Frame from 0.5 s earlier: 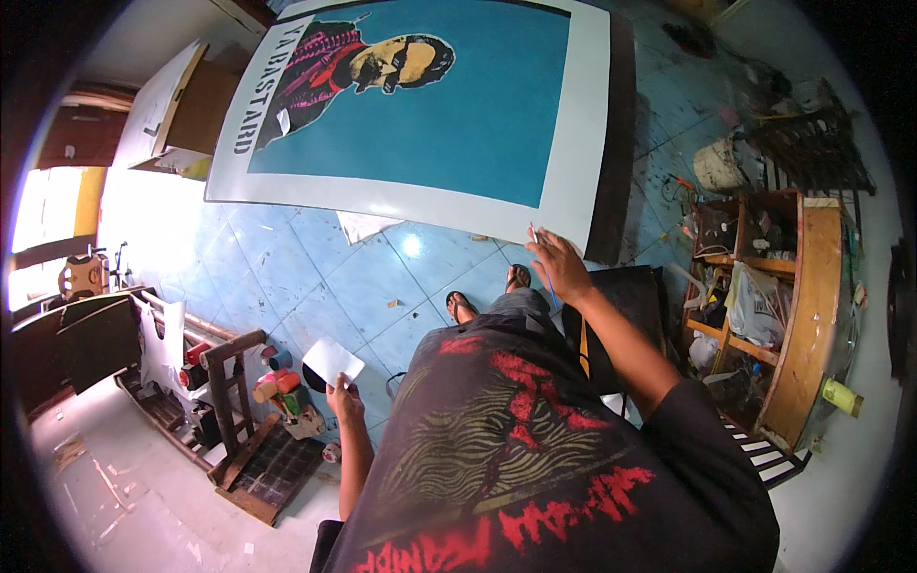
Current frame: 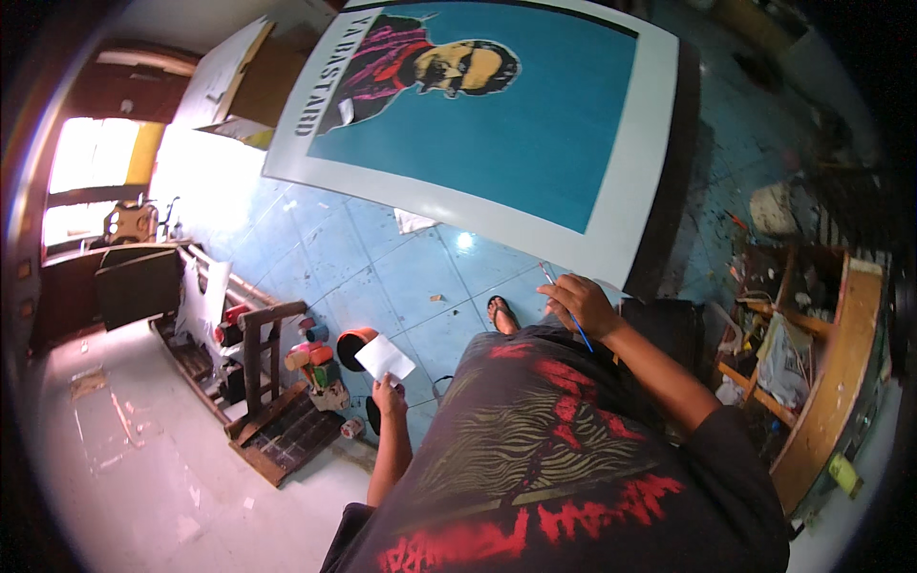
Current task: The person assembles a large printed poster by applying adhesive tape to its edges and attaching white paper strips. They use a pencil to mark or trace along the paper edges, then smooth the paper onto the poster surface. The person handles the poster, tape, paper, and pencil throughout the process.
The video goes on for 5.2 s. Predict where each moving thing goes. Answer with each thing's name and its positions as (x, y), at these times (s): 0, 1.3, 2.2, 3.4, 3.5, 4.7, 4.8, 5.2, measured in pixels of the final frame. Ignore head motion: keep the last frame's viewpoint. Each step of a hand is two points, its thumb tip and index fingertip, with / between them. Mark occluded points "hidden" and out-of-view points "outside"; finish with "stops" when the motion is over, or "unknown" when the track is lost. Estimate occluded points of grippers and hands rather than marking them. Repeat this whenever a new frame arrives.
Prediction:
small white paper sheet: (384, 358) (266, 312) (322, 377) (274, 364) (275, 364) (255, 367) (252, 367) (270, 356)
thin blue-handled paintbrush: (567, 308) (263, 264) (229, 293) (244, 325) (246, 325) hidden hidden hidden
left hand: (387, 370)/(383, 368) (272, 328)/(267, 331) (325, 382)/(324, 388) (271, 367)/(272, 374) (273, 367)/(273, 374) (257, 374)/(254, 379) (255, 371)/(251, 378) (269, 357)/(277, 370)
right hand: (554, 306)/(545, 290) (267, 271)/(262, 269) (231, 291)/(234, 290) (247, 328)/(247, 324) (247, 328)/(247, 323) (269, 212)/(272, 210) (256, 214)/(259, 212) (241, 179)/(246, 178)

